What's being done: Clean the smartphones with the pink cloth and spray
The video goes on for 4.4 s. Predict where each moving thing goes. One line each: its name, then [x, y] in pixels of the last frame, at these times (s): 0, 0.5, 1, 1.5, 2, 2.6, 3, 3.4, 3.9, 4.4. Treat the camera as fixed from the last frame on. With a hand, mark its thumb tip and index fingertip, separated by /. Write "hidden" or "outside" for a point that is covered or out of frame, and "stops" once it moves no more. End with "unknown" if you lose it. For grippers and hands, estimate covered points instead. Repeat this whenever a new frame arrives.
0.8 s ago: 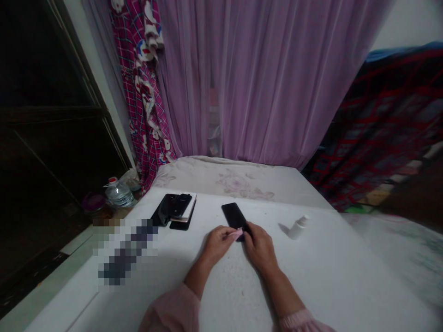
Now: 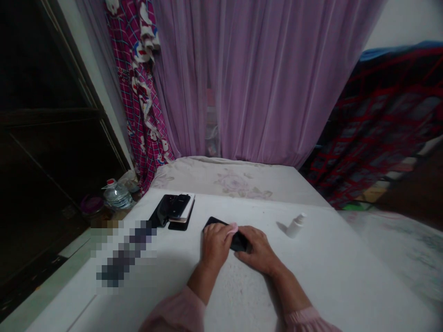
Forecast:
small pink cloth: [232, 229] [213, 223] [222, 226] [211, 222] [219, 222] [219, 222] [209, 220] [218, 222] [225, 227] [209, 221]
left hand: [232, 232]/[235, 226] [215, 224]/[217, 220] [222, 227]/[225, 224] [212, 222]/[216, 218] [220, 223]/[223, 221] [217, 223]/[223, 220] [207, 221]/[213, 217] [215, 226]/[222, 221] [222, 229]/[229, 225] [206, 224]/[213, 217]

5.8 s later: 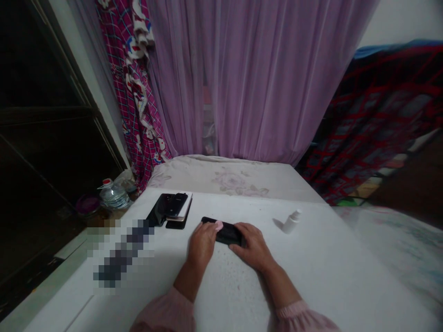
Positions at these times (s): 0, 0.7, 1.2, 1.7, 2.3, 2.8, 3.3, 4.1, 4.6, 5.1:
small pink cloth: [218, 225] [215, 224] [220, 228] [205, 222] [223, 233] [203, 227] [219, 233] [203, 228] [203, 228] [226, 230]
left hand: [217, 229]/[223, 225] [212, 228]/[218, 223] [218, 231]/[223, 227] [202, 226]/[207, 221] [218, 236]/[225, 233] [201, 231]/[207, 226] [214, 237]/[220, 233] [200, 231]/[207, 228] [201, 232]/[207, 226] [224, 232]/[231, 230]

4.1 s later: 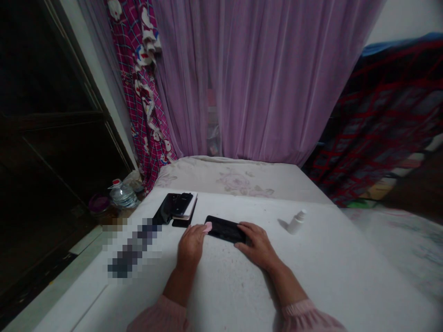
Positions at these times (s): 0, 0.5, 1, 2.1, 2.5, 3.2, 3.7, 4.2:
small pink cloth: [208, 227] [207, 226] [230, 229] [227, 225] [220, 220] [227, 224] [222, 219] [210, 215]
left hand: [204, 230]/[211, 226] [205, 230]/[211, 225] [228, 231]/[235, 229] [224, 228]/[232, 225] [217, 222]/[224, 220] [224, 226]/[233, 225] [220, 220]/[226, 219] [211, 214]/[214, 213]

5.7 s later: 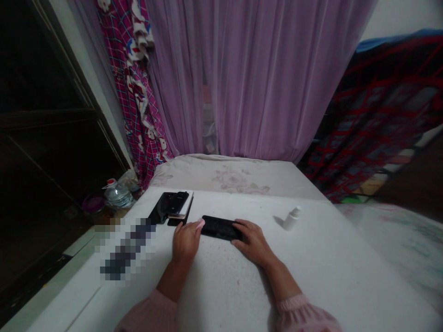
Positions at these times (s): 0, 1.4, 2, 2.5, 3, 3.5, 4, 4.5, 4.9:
small pink cloth: [201, 224] [223, 218] [204, 216] [200, 225] [197, 230] [201, 229] [228, 240] [230, 229] [225, 217]
left hand: [200, 226]/[204, 222] [223, 219]/[225, 220] [204, 218]/[208, 215] [201, 227]/[204, 223] [198, 230]/[201, 227] [201, 232]/[205, 228] [226, 243]/[228, 243] [230, 230]/[232, 231] [225, 217]/[226, 219]

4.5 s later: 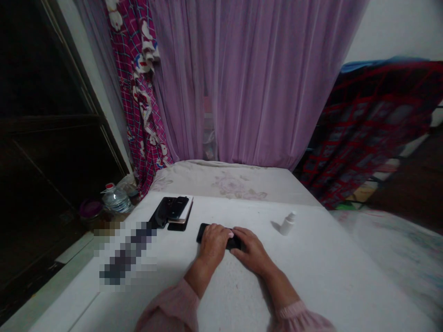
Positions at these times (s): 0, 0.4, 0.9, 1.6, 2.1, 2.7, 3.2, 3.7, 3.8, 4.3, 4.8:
small pink cloth: [230, 233] [224, 222] [204, 221] [220, 229] [216, 229] [223, 235] [211, 229] [220, 235] [227, 240] [208, 230] [203, 229]
left hand: [230, 234]/[231, 235] [225, 222]/[225, 224] [203, 220]/[207, 220] [220, 232]/[224, 229] [213, 232]/[219, 229] [219, 237]/[224, 236] [208, 232]/[214, 230] [217, 237]/[223, 236] [223, 241]/[228, 240] [205, 232]/[210, 230] [201, 232]/[207, 228]

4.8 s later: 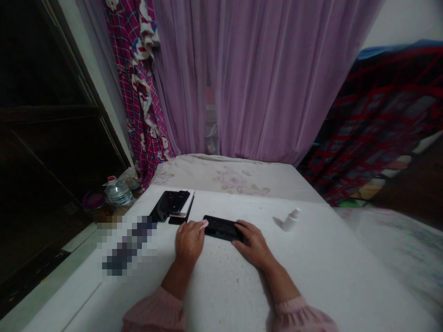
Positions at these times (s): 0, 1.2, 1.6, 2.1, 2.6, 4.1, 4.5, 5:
small pink cloth: [204, 224] [211, 226] [213, 226] [226, 236] [207, 224] [213, 224] [233, 236] [207, 219]
left hand: [202, 227]/[208, 223] [209, 229]/[213, 227] [210, 230]/[214, 228] [223, 239]/[228, 237] [206, 226]/[209, 223] [210, 227]/[215, 225] [230, 239]/[236, 235] [206, 223]/[209, 218]

